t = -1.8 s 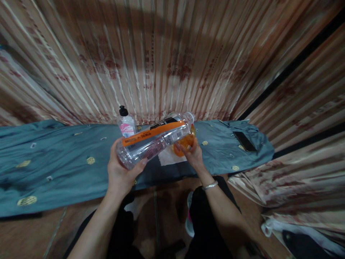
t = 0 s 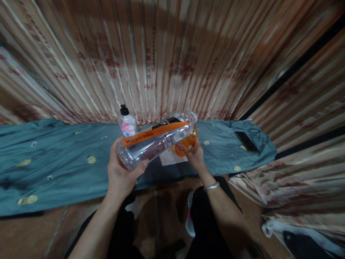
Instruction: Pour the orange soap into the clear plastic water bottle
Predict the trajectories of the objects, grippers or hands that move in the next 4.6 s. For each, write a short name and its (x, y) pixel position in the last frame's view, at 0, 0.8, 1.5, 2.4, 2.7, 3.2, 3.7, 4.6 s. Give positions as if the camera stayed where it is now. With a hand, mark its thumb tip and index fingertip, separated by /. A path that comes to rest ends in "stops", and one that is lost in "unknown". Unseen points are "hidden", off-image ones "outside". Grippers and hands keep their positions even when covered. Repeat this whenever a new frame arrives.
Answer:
right hand: (177, 144)/(187, 137) (177, 144)/(187, 137) (177, 144)/(187, 137) (178, 143)/(187, 137) (178, 144)/(187, 137) (177, 144)/(188, 137) (177, 144)/(189, 136) (202, 138)/(201, 131)

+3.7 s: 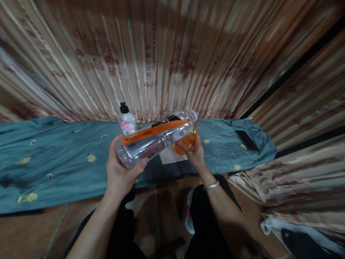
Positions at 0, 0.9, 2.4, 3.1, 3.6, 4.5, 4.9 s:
right hand: (177, 143)/(189, 134) (202, 136)/(201, 130) (174, 140)/(183, 122) (175, 140)/(185, 123) stops

